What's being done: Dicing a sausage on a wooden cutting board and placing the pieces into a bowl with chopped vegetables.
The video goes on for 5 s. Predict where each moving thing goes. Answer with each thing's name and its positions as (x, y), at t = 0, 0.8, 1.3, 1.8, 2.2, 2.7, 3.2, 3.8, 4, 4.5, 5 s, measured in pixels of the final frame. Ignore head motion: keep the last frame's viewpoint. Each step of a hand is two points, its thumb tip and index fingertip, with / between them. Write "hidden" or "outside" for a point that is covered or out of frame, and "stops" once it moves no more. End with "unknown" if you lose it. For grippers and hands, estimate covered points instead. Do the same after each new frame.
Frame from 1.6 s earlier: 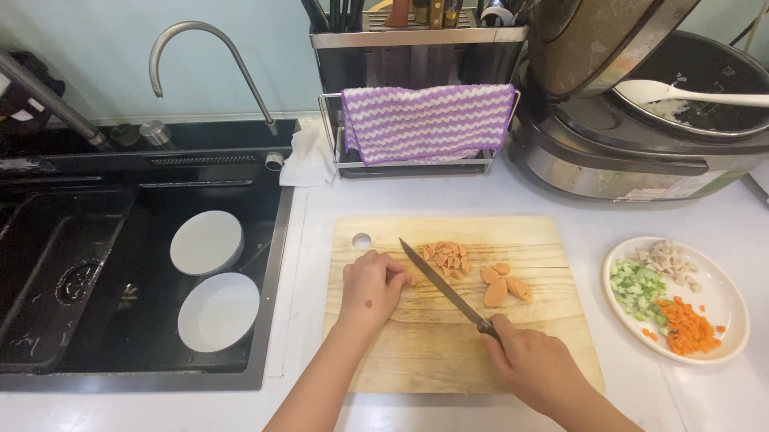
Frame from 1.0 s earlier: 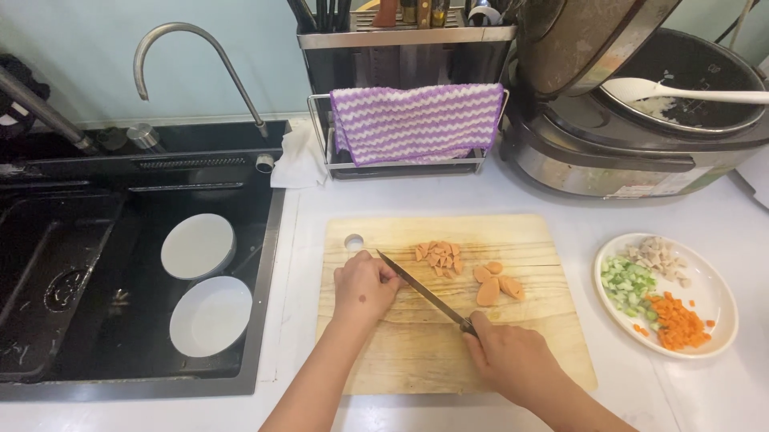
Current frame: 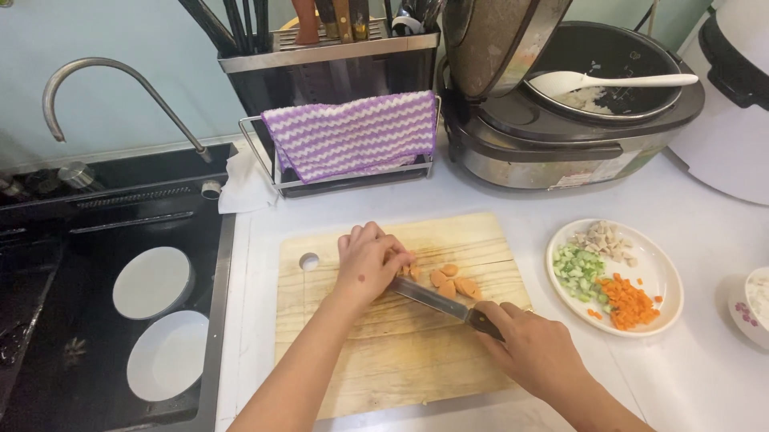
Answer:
kitchen knife with dark handle: (447, 307) (422, 301) (404, 311) (410, 313) (400, 311) (415, 320) (406, 307) (426, 302) (432, 301) (434, 310) (433, 312)
sausage slice: (437, 277) (347, 282) (359, 293) (358, 287) (362, 289) (358, 286) (359, 286) (369, 278) hidden hidden hidden
left hand: (413, 260)/(404, 257) (347, 280)/(342, 282) (361, 283)/(358, 287) (353, 284)/(347, 295) (359, 287)/(350, 299) (353, 283)/(348, 284) (360, 282)/(351, 283) (362, 280)/(357, 283) (374, 267)/(369, 269) (444, 274)/(450, 268) (442, 270)/(448, 255)
right hand: (480, 336)/(480, 309) (449, 334)/(463, 329) (428, 344)/(443, 334) (439, 346)/(453, 337) (428, 346)/(445, 346) (445, 353)/(459, 348) (435, 340)/(448, 330) (453, 335)/(469, 336) (461, 334)/(479, 336) (463, 345)/(477, 338) (460, 344)/(474, 340)

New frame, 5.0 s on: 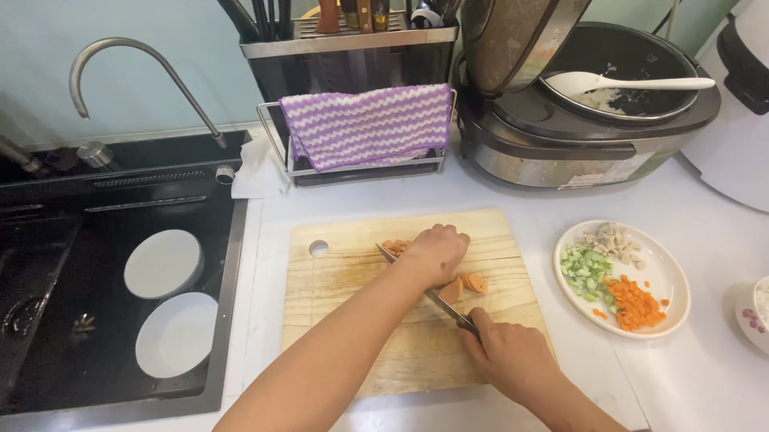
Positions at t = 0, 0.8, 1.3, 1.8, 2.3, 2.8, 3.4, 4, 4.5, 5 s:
kitchen knife with dark handle: (440, 304) (411, 302) (404, 304) (404, 308) (419, 304) (393, 298) (437, 300) (436, 298) (422, 292) (401, 298)
sausage slice: (451, 292) (451, 292) (451, 292) (451, 292) (451, 292) (451, 292) (451, 292) (417, 244) (359, 273) (363, 279)
left hand: (450, 263)/(456, 250) (361, 284)/(355, 282) (363, 280)/(356, 283) (359, 285)/(352, 287) (352, 280)/(350, 279) (354, 283)/(348, 280) (421, 257)/(415, 255) (419, 241)/(416, 237) (357, 276)/(348, 271) (360, 275)/(352, 277)
right hand: (465, 336)/(480, 333) (438, 334)/(456, 329) (431, 335)/(445, 327) (430, 342)/(444, 333) (448, 336)/(461, 328) (421, 327)/(439, 322) (460, 331)/(477, 329) (460, 331)/(471, 326) (445, 324)/(462, 322) (425, 330)/(440, 323)

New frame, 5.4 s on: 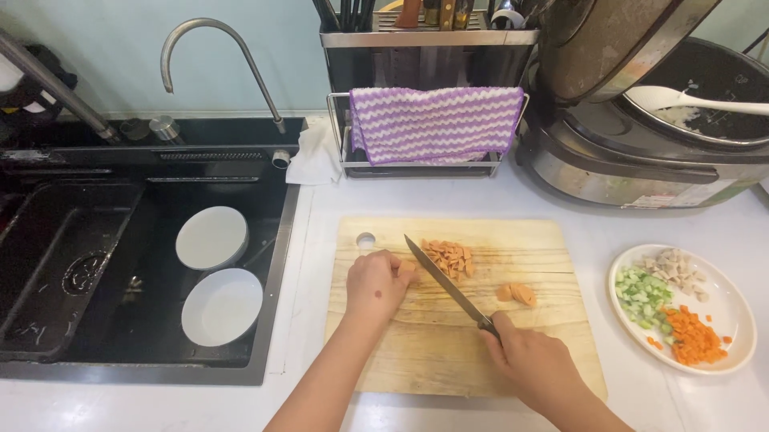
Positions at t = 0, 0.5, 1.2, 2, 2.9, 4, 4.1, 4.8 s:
kitchen knife with dark handle: (459, 298) (445, 302) (448, 298) (448, 297) (454, 293) (472, 297) (480, 288) (487, 312)
left hand: (413, 274)/(399, 271) (413, 278)/(409, 287) (409, 274)/(401, 275) (400, 272)/(402, 270) (410, 271)/(400, 276) (416, 264)/(408, 265) (423, 262)/(419, 262) (521, 299)/(522, 270)
right hand: (486, 337)/(499, 331) (468, 339)/(482, 336) (473, 333)/(491, 332) (474, 330)/(487, 325) (479, 331)/(494, 328) (499, 335)/(515, 335) (507, 332)/(522, 329) (518, 349)/(526, 327)

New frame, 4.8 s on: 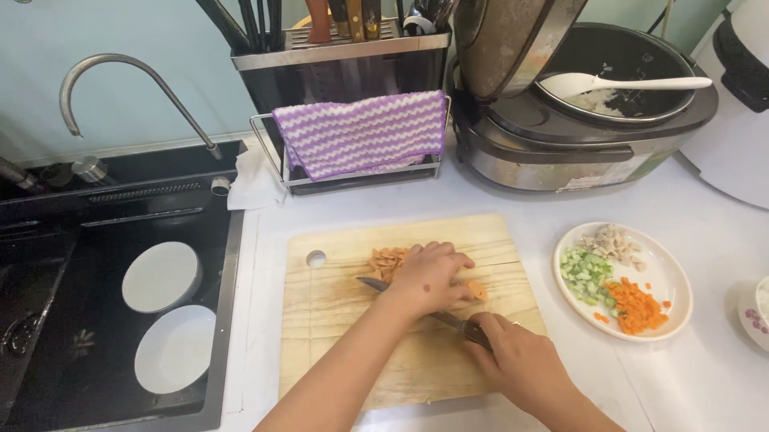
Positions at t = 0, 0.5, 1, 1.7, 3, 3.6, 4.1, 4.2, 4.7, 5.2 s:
kitchen knife with dark handle: (439, 314) (433, 310) (419, 299) (393, 303) (400, 304) (413, 307) (397, 308) (396, 309) (420, 311) (441, 316)
sausage slice: (472, 288) (403, 235) (354, 280) (352, 290) (352, 292) (350, 290) (351, 293) (351, 293) (359, 286) hidden
left hand: (469, 297)/(468, 268) (418, 236)/(415, 225) (346, 278)/(345, 270) (354, 289)/(351, 284) (353, 290)/(348, 284) (355, 285)/(347, 287) (351, 288)/(345, 288) (352, 288)/(345, 291) (357, 284)/(350, 286) (462, 290)/(456, 272)
right hand: (472, 347)/(477, 323) (469, 345)/(473, 325) (449, 330)/(457, 322) (420, 333)/(436, 330) (426, 336)/(443, 337) (439, 340)/(456, 339) (424, 341)/(441, 343) (420, 341)/(439, 344) (448, 346)/(465, 346) (469, 347)/(480, 335)

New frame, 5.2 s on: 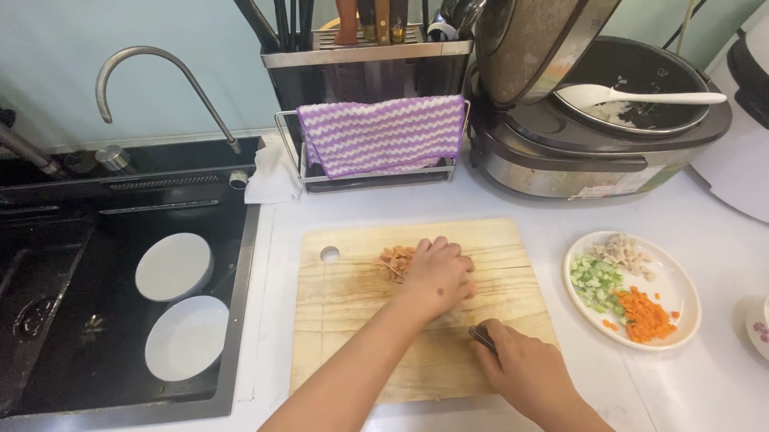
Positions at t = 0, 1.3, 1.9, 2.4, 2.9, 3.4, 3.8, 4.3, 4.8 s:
kitchen knife with dark handle: (453, 316) (414, 308) (416, 306) (429, 302) (416, 306) (423, 303) (416, 305) (427, 309) (443, 290)
sausage end piece: (470, 289) (368, 293) (367, 290) (370, 284) (369, 289) (366, 287) (366, 288) (369, 286) hidden
left hand: (474, 291)/(469, 273) (371, 290)/(360, 289) (366, 288)/(360, 286) (374, 281)/(362, 289) (372, 285)/(367, 290) (367, 286)/(365, 284) (367, 285)/(363, 287) (368, 284)/(364, 284) (376, 298)/(381, 287)
right hand: (480, 348)/(490, 336) (439, 341)/(454, 338) (438, 338)/(456, 338) (455, 338)/(471, 338) (436, 338)/(455, 339) (450, 336)/(466, 332) (441, 338)/(456, 335) (454, 340)/(467, 335) (469, 327)/(482, 327)

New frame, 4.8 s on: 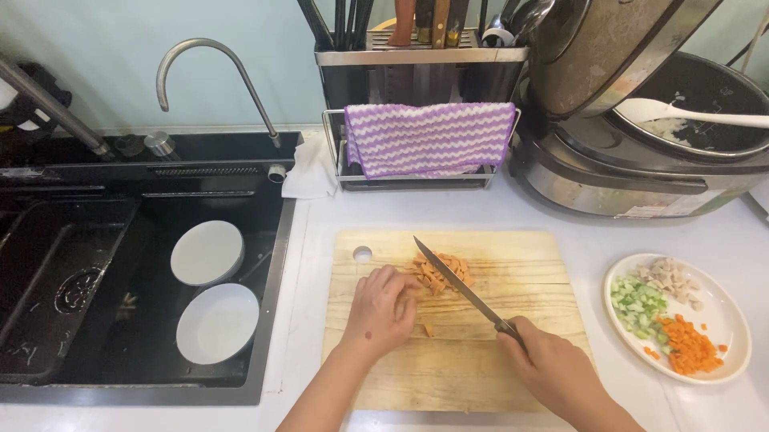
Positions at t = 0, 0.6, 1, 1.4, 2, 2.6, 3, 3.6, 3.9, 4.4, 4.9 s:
kitchen knife with dark handle: (473, 299) (513, 287) (507, 282) (502, 271) (524, 294) stops
pile of diced sausage: (441, 272) (446, 273) (464, 276) (460, 274) (662, 274) (719, 303) (720, 331) (697, 311) stops
left hand: (410, 302)/(416, 291) (455, 295)/(427, 245) (484, 284)/(477, 265) (470, 279)/(468, 273) (696, 247)/(682, 251) (753, 298)/(745, 291) (749, 289)/(768, 275) (584, 239)/(598, 231) (420, 301)/(419, 251) (433, 279)/(426, 250) (596, 261)/(593, 243)
right hand: (504, 340)/(516, 342) (530, 315)/(539, 307) (524, 310)/(536, 300) (516, 293)/(522, 275) (731, 305)/(727, 295) (757, 314)/(734, 298) (762, 312)/(747, 302) (619, 270)/(610, 258) (467, 309)/(463, 260) (446, 281)/(433, 268) (595, 263)/(589, 252)

